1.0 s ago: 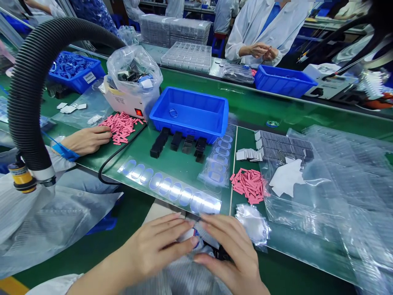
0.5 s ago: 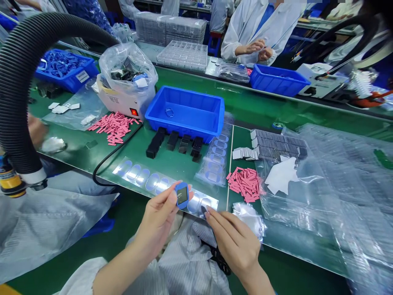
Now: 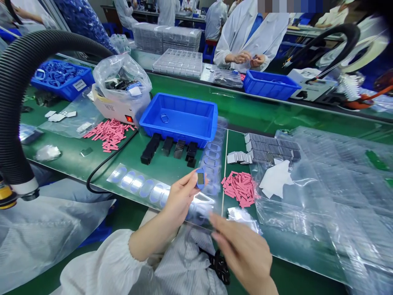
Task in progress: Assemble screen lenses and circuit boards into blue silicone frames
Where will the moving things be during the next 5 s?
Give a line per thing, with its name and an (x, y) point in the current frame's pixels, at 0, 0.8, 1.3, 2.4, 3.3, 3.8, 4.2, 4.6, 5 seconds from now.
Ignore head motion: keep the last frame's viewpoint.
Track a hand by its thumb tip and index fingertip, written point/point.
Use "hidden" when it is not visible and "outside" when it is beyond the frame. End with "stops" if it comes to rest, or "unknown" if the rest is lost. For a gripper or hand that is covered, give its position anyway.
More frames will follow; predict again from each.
blue frame with LCD screen: (200, 179) (208, 182) (196, 191) (15, 275) outside (73, 248) (106, 268) (139, 230) (161, 221)
clear screen lens with blue border: hidden hidden (228, 177) (57, 213) (39, 224) (81, 256) (157, 261) (188, 225) (208, 219)
left hand: (198, 173)/(201, 170) (208, 177)/(210, 171) (194, 187)/(199, 182) (23, 271)/(20, 256) outside (71, 243)/(77, 234) (96, 261)/(118, 245) (132, 220)/(146, 211) (150, 214)/(168, 207)
right hand: (217, 231)/(210, 220) (212, 193)/(211, 184) (233, 184)/(231, 173) (59, 205)/(47, 214) (42, 216)/(32, 226) (88, 247)/(72, 257) (170, 244)/(135, 272) (198, 215)/(175, 228) (215, 212)/(190, 216)

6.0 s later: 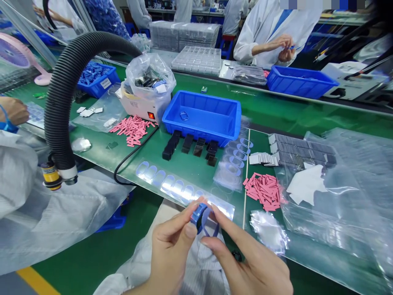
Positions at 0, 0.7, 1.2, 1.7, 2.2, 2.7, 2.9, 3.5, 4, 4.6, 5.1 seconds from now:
blue frame with LCD screen: (198, 216) (198, 215) (200, 213) (216, 207) (229, 231) (230, 235) (227, 230) (229, 236) (225, 239) (220, 230) (219, 219)
clear screen lens with blue border: (209, 222) (206, 219) (204, 214) (218, 209) (230, 234) (230, 238) (227, 232) (230, 241) (225, 242) (220, 232) (220, 222)
left hand: (193, 222)/(195, 204) (196, 222)/(197, 206) (189, 235)/(200, 210) (207, 211)/(217, 203) (219, 233)/(227, 226) (232, 234)/(234, 233) (224, 229)/(229, 227) (215, 232)/(226, 235) (222, 239)/(221, 237) (217, 233)/(216, 231) (214, 224)/(217, 221)
right hand: (208, 235)/(215, 208) (205, 232)/(211, 204) (198, 221)/(210, 203) (217, 217)/(229, 204) (244, 233)/(231, 227) (238, 237)/(230, 230) (238, 231)/(230, 227) (226, 241)/(238, 226) (235, 237)/(234, 234) (227, 235)/(226, 231) (216, 227)/(222, 209)

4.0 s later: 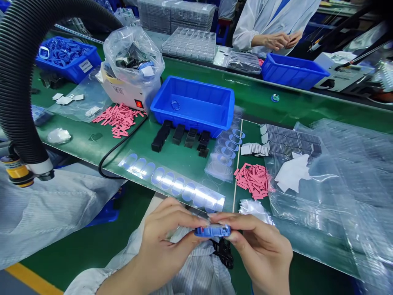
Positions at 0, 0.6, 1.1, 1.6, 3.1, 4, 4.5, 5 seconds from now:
blue frame with LCD screen: (212, 231) (209, 222) (208, 211) (213, 225) (218, 239) (236, 242) (208, 229) (169, 201)
clear screen lens with blue border: (212, 234) (209, 224) (209, 214) (213, 227) hidden hidden hidden hidden
left hand: (209, 231)/(208, 230) (205, 226)/(204, 224) (203, 217)/(205, 213) (207, 230)/(209, 223) (201, 223)/(217, 209) (227, 230)/(236, 216) (202, 221)/(218, 217) (160, 195)/(179, 188)
right hand: (223, 229)/(222, 226) (215, 227)/(214, 223) (205, 218)/(212, 201) (211, 224)/(218, 220) (225, 231)/(210, 216) (230, 278)/(232, 219) (219, 261)/(217, 207) (171, 99)/(175, 101)

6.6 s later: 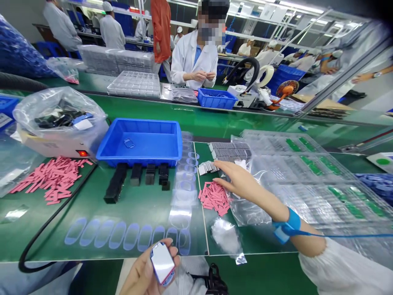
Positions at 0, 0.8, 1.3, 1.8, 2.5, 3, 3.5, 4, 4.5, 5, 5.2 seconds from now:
green circuit board: hidden hidden (351, 194) (273, 257) (224, 274) outside outside outside outside outside outside
right hand: (214, 178)/(211, 164) (320, 176)/(318, 172) (349, 192)/(354, 195) (290, 249)/(274, 245) (232, 282)/(219, 262) outside/(200, 284) outside/(201, 294) outside/(201, 294) outside outside outside

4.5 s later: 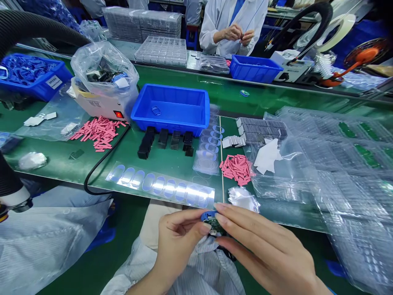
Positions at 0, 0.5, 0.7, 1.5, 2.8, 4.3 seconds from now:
blue frame with LCD screen: (210, 220) (225, 230) (227, 234) (227, 218) outside outside
green circuit board: (214, 225) (225, 224) (228, 229) (226, 221) hidden hidden
dark polarizer film piece: hidden hidden hidden hidden (188, 147) (223, 227)
left hand: (211, 226)/(208, 212) (220, 236)/(225, 220) (222, 239)/(229, 222) (225, 237)/(221, 208) (183, 180)/(190, 177) (228, 244)/(238, 224)
right hand: (228, 234)/(219, 222) (229, 234)/(227, 220) (233, 234)/(231, 227) (241, 233)/(232, 213) (195, 136)/(202, 138) (237, 211)/(234, 219)

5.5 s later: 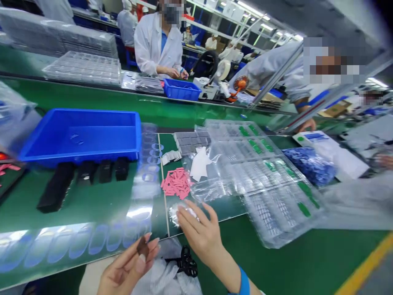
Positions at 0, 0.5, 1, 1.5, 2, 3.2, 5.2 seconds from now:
dark polarizer film piece: (143, 247) (150, 261) (160, 282) (161, 282) (161, 283) (144, 253) hidden
clear protective film: hidden hidden hidden hidden (164, 273) (191, 220) (194, 194)
empty blue silicone frame: (76, 138) (76, 138) (76, 138) (76, 138) (76, 138) (76, 138) (86, 140)
right hand: (185, 219)/(178, 216) (159, 268)/(151, 261) (175, 282)/(182, 277) (173, 255)/(168, 269) (171, 257)/(168, 272) (185, 216)/(188, 218) (199, 202)/(195, 194)

